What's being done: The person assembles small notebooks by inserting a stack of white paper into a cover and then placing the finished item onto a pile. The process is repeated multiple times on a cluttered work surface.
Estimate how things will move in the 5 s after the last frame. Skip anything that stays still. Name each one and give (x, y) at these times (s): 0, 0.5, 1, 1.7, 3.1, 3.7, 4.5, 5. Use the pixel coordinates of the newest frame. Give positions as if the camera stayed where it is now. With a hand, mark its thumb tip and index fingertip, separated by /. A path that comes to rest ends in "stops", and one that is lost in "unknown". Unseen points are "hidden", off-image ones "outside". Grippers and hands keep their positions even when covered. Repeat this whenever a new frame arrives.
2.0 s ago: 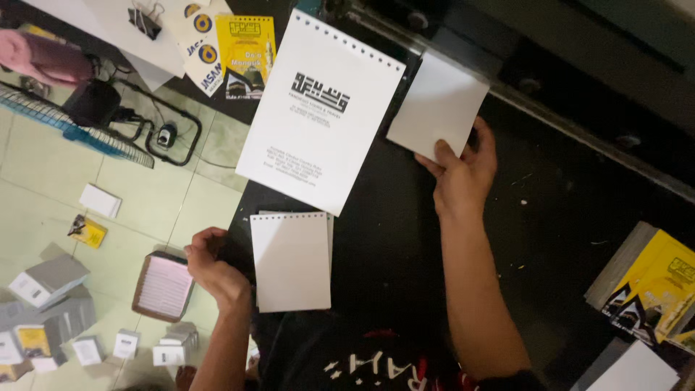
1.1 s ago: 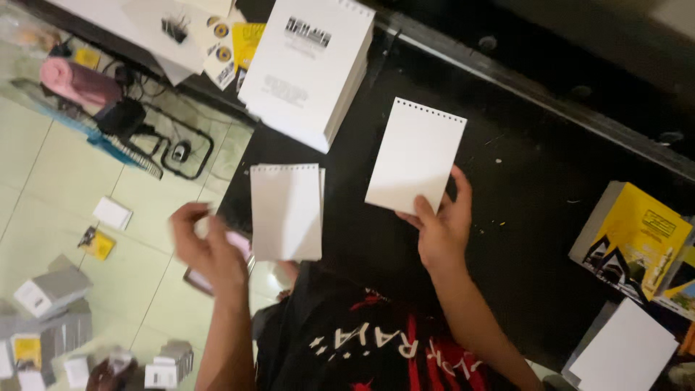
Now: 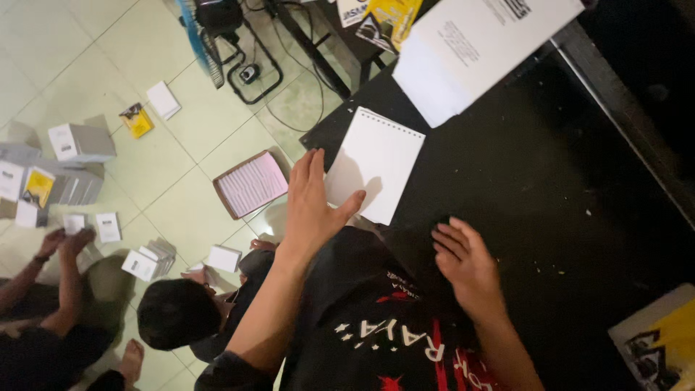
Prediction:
bunch of white-backed cover sheets: (375, 165) (345, 162) stops
bunch of white-backed cover sheets: (645, 389) (645, 389) outside (620, 382) (583, 311) (506, 144) (505, 66) (530, 158)
left hand: (364, 195)/(322, 152) (534, 319)/(547, 292) outside/(623, 368) (616, 388)/(614, 368) (584, 322)/(585, 306) (389, 162)/(380, 139) (255, 114)/(281, 115) (353, 126)/(342, 115)
right hand: (438, 257)/(452, 222) outside outside outside (572, 329)/(589, 325) (520, 183)/(549, 163) (504, 88)/(538, 82) (524, 194)/(543, 182)

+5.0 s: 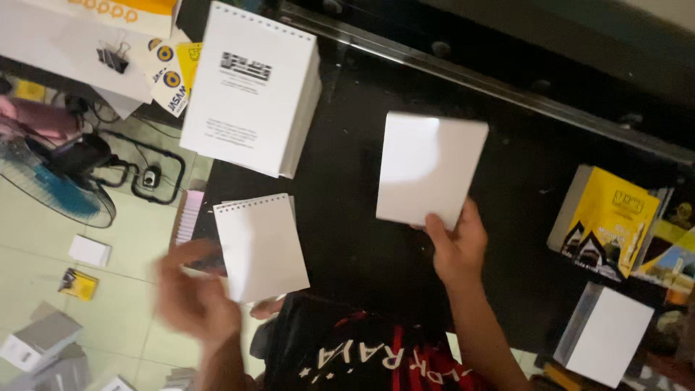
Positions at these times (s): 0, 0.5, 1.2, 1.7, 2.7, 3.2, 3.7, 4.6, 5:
bunch of white-backed cover sheets: (430, 171) (428, 244) (424, 252) (442, 260) (413, 225) (425, 229) (407, 192) (383, 84) (385, 86)
left hand: (213, 277)/(209, 252) (445, 245)/(447, 238) (441, 250)/(429, 242) (424, 242)/(443, 244) (416, 231)/(409, 225) (408, 255)/(413, 252) (396, 213)/(392, 209) (158, 228)/(181, 215) (158, 226)/(188, 215)
right hand: (433, 216)/(447, 193) (449, 246)/(471, 231) (438, 246)/(450, 240) (484, 276)/(479, 258) (453, 233)/(458, 229) (462, 252)/(489, 205) (415, 243)/(450, 200) (381, 103)/(411, 81) (381, 104)/(412, 81)

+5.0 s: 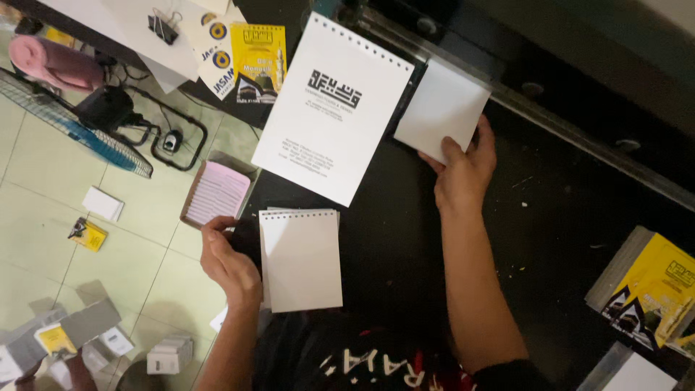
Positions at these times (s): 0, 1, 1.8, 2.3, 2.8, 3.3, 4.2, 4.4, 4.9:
bunch of white-backed cover sheets: (443, 110) (444, 147) (334, 260) (301, 271) (293, 258) stops
bunch of white-backed cover sheets: (641, 375) (641, 375) (641, 375) (641, 375) (641, 375) outside outside (603, 382) outside
left hand: (205, 235)/(232, 224) (196, 249)/(219, 232) (303, 341)/(305, 325) (288, 338)/(251, 322) outside/(611, 367) outside/(621, 380) outside/(591, 369) (591, 390)/(589, 369) outside/(611, 366)
right hand: (446, 139)/(481, 118) (451, 199)/(488, 172) (366, 344)/(373, 281) (491, 330)/(489, 307) outside outside outside outside outside

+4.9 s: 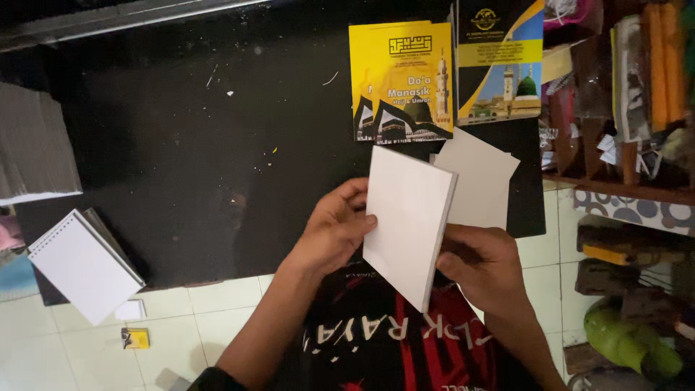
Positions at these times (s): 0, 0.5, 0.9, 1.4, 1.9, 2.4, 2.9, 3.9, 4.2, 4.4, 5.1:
bunch of white-backed cover sheets: (407, 225) (428, 226) (432, 220) (435, 221) (432, 220) (441, 221) (446, 221) (308, 187) (305, 198) (305, 200) (305, 192)
left hand: (377, 219)/(379, 183) (405, 203)/(422, 183) (413, 193)/(428, 179) (409, 188)/(428, 178) (404, 185)/(427, 183) (409, 184)/(425, 178) (404, 192)/(417, 189) (279, 211)/(267, 190) (280, 215)/(264, 199) (277, 214)/(260, 205) (276, 203)/(262, 195)
right hand: (439, 259)/(435, 230) (447, 255)/(440, 225) (454, 246)/(446, 228) (459, 246)/(448, 230) (458, 244)/(447, 235) (475, 251)/(470, 230) (506, 238)/(517, 199) (343, 231)/(358, 164) (305, 208)/(310, 161) (299, 206)/(306, 181) (291, 195)/(301, 185)

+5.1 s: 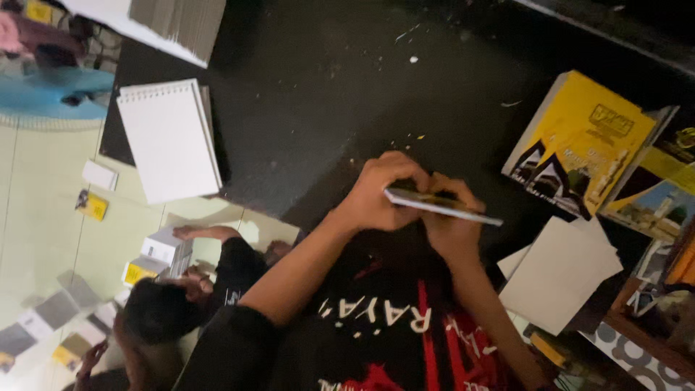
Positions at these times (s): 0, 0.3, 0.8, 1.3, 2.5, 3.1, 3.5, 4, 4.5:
bunch of white-backed cover sheets: (442, 206) (444, 189) (376, 184) (374, 182) (301, 123) (289, 24) outside outside outside
left hand: (427, 208)/(423, 195) (404, 205)/(404, 198) (301, 199)/(312, 190) (338, 186)/(328, 181) (277, 145)/(281, 144) (116, 126)/(88, 98) (68, 116)/(82, 108) (57, 119)/(101, 116) (62, 117)/(106, 117)
right hand: (415, 198)/(429, 194) (420, 208)/(457, 177) (413, 186)/(427, 172) (391, 179)/(398, 174) (300, 184)/(352, 120) (291, 66)/(338, 29) (287, 25)/outside outside outside

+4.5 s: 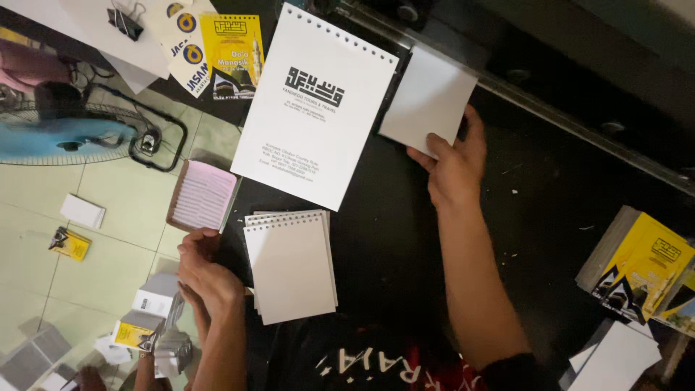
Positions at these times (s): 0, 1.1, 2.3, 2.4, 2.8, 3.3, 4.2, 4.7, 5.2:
bunch of white-backed cover sheets: (429, 100) (469, 257) (327, 304) stops
bunch of white-backed cover sheets: (615, 361) (615, 361) (615, 361) (615, 361) outside (597, 378) (552, 365) (559, 365) (567, 367)
left hand: (178, 245)/(214, 235) (198, 307)/(195, 299) (427, 355)/(420, 336) (505, 386)/(513, 374) outside/(592, 353) (605, 385)/(594, 358) (563, 374)/(573, 347) (592, 387)/(609, 373) (573, 368)/(584, 365)
right hand: (430, 135)/(465, 106) (472, 312)/(520, 262) (548, 372)/(550, 360) outside outside outside outside (575, 387)/(629, 360) (580, 365)/(589, 362)

